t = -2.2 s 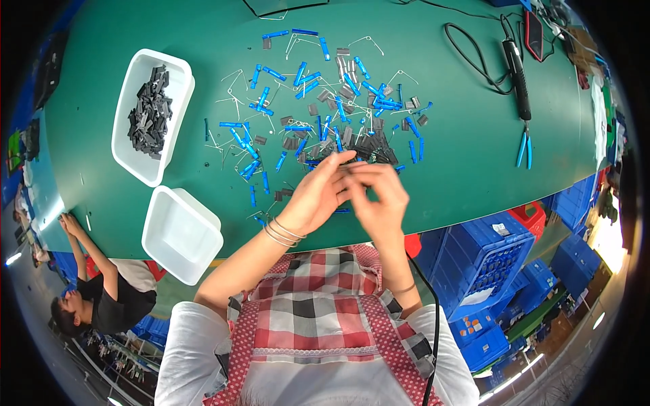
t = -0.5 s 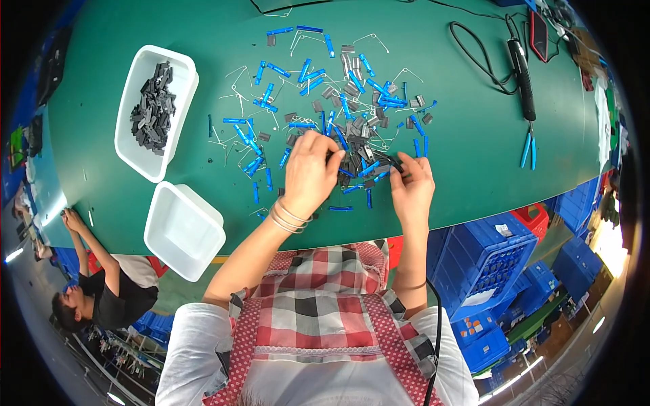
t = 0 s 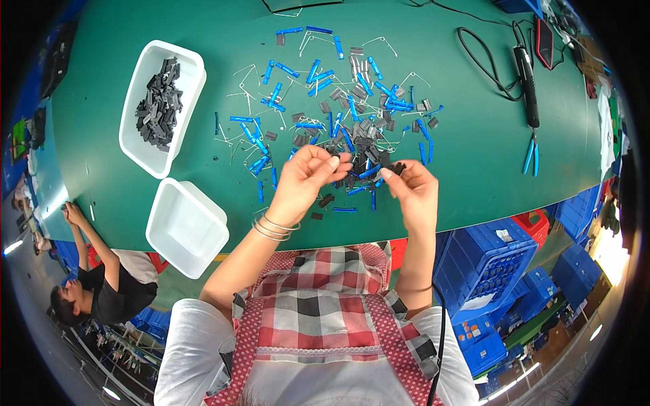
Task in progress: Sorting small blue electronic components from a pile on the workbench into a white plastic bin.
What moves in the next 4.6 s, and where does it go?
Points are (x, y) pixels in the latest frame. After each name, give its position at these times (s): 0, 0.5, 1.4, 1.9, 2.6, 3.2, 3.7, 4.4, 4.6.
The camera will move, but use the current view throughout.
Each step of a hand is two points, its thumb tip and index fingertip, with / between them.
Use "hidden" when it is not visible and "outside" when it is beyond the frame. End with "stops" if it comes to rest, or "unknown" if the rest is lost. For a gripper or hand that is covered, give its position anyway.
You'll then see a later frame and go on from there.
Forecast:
bunch of black plastic pieces: (395, 168) (178, 151) hidden hidden hidden hidden hidden hidden hidden
bunch of black plastic pieces: hidden hidden hidden (400, 166) (398, 153) (323, 166) (163, 110) hidden hidden
left hand: (335, 159)/(332, 159) (162, 147)/(173, 136) (360, 182)/(363, 173) (371, 154)/(375, 147) (362, 152)/(368, 140) (310, 144)/(327, 151) (167, 120)/(154, 109) (273, 148)/(292, 148) (154, 135)/(166, 124)
right hand: (382, 172)/(388, 168) (391, 188)/(396, 174) (383, 181)/(391, 167) (396, 167)/(402, 168) (392, 156)/(397, 154) (337, 176)/(344, 163) (387, 141)/(392, 140) (340, 161)/(346, 149) (352, 129)/(358, 113)

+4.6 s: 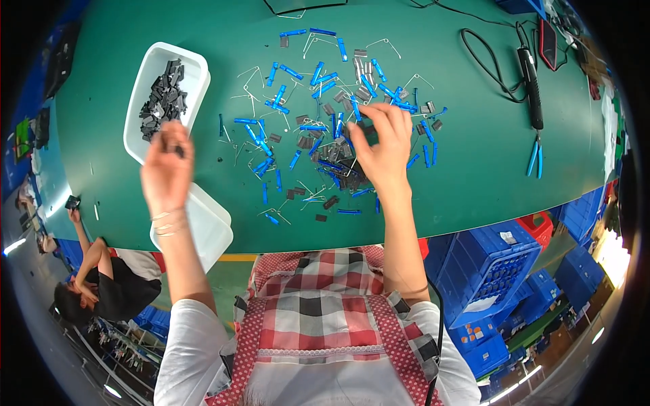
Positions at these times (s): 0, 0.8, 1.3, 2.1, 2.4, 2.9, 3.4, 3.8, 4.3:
bunch of black plastic pieces: hidden hidden hidden hidden hidden hidden hidden (369, 157) (335, 164)
left hand: (157, 138)/(170, 127) (291, 164)/(290, 151) (297, 159)/(296, 147) (352, 147)/(352, 138) (382, 131)/(382, 120) (346, 158)/(345, 151) (338, 158)/(339, 148) (370, 163)/(364, 153) (350, 161)/(342, 155)
right hand: (354, 130)/(360, 114) (373, 148)/(374, 144) (375, 141)/(387, 129) (413, 127)/(420, 126) (429, 144)/(432, 141) (380, 163)/(384, 158) (403, 164)/(407, 164) (408, 176)/(411, 179) (385, 161)/(391, 166)

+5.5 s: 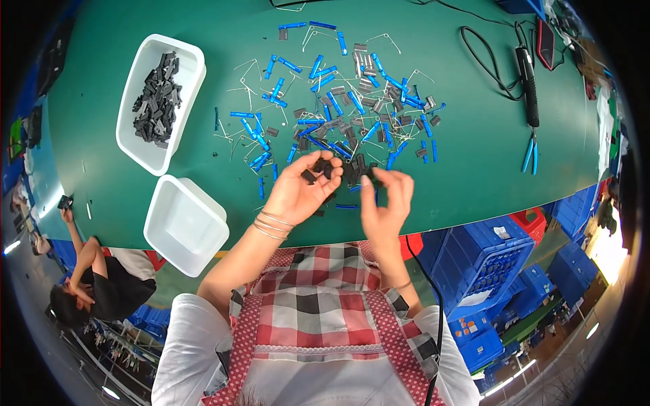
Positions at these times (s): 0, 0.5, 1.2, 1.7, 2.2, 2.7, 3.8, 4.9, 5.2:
bunch of black plastic pieces: hidden (383, 177) (321, 191) hidden hidden hidden hidden hidden hidden
bunch of black plastic pieces: hidden hidden hidden (357, 169) (370, 169) (375, 172) hidden hidden hidden
bunch of black plastic pieces: hidden hidden hidden hidden hidden hidden hidden (376, 153) (357, 161)
left hand: (313, 151)/(326, 155) (109, 121)/(117, 112) (300, 172)/(326, 171) (139, 135)/(131, 122) (324, 191)/(332, 182) (331, 169)/(333, 161) (258, 156)/(257, 147) (311, 190)/(305, 183) (332, 205)/(327, 199)
right hand: (364, 181)/(376, 171) (370, 169)/(377, 169) (321, 198)/(333, 186) (350, 174)/(361, 164) (362, 168)/(367, 159) (376, 177)/(381, 174) (372, 152)/(380, 142) (380, 160)/(385, 160) (359, 168)/(366, 167)

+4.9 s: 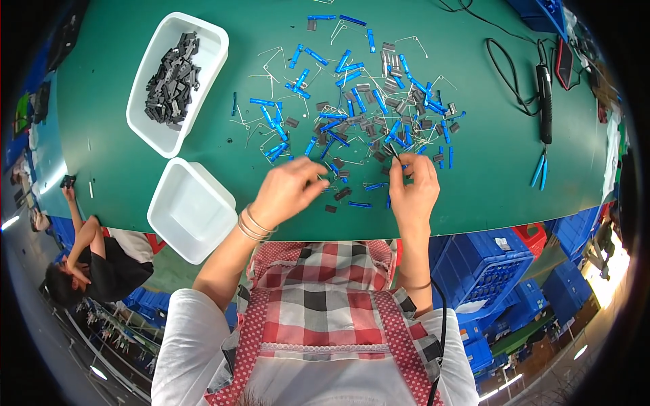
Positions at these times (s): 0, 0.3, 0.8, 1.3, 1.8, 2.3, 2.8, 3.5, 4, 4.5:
small square white plastic bin: (192, 210) (192, 210) (192, 210) (192, 210) (192, 210) (192, 210) (192, 210) (193, 208) (202, 199) (202, 199)
bunch of black plastic pieces: (394, 154) (375, 160) (334, 164) hidden hidden hidden hidden hidden hidden hidden
bunch of black plastic pieces: hidden hidden hidden (360, 133) (314, 155) hidden hidden hidden hidden hidden
left hand: (325, 185)/(320, 178) (344, 202)/(340, 196) (299, 167)/(306, 159) (140, 121)/(151, 108) (315, 165)/(318, 146) (167, 115)/(157, 107) (223, 134)/(220, 128) (238, 188)/(214, 178) (265, 138)/(263, 127) (280, 112)/(278, 104)
right hand: (397, 162)/(402, 162) (375, 167)/(383, 167) (337, 173)/(345, 172) (357, 135)/(363, 120) (324, 163)/(325, 153) (385, 99)/(391, 85) (352, 133)/(353, 127) (291, 189)/(280, 173) (300, 128)/(302, 119) (393, 111)/(398, 101)

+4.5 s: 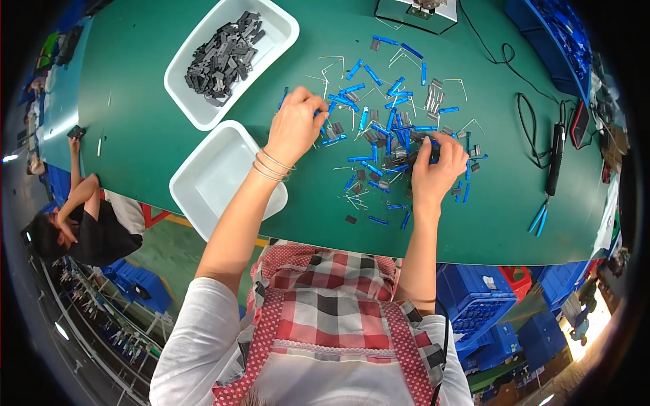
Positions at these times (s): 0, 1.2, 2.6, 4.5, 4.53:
left hand: (323, 117)/(323, 109) (355, 149)/(354, 141) (271, 146)/(271, 136) (239, 178)/(236, 163) (255, 181)/(253, 168)
right hand: (426, 141)/(434, 133) (385, 147)/(387, 144) (355, 154)/(359, 154) (300, 196)/(302, 188) (315, 194)/(317, 187)

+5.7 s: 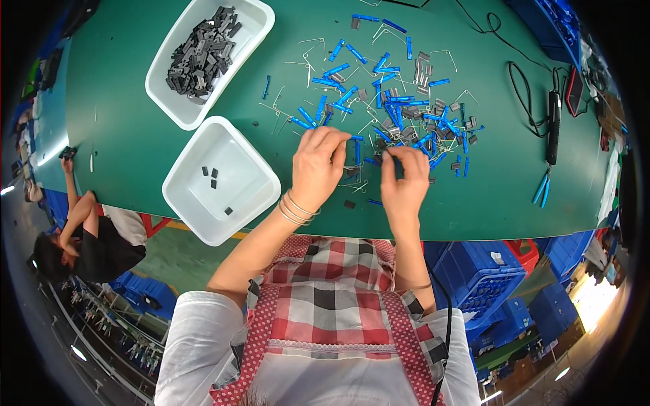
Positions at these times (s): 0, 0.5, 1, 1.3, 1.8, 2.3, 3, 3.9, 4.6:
left hand: (345, 146)/(348, 137) (320, 196)/(326, 184) (214, 187)/(207, 184) (326, 191)/(326, 185) (349, 173)/(345, 169) (343, 209)/(346, 201) (206, 191)/(199, 180) (375, 129)/(373, 124) (396, 121)/(394, 117)
right hand: (387, 156)/(389, 152) (345, 201)/(346, 194) (391, 200)/(393, 196) (372, 191)/(375, 187) (409, 169)/(414, 163) (402, 183)/(407, 183) (285, 198)/(284, 186) (423, 122)/(428, 117) (471, 134)/(478, 127)

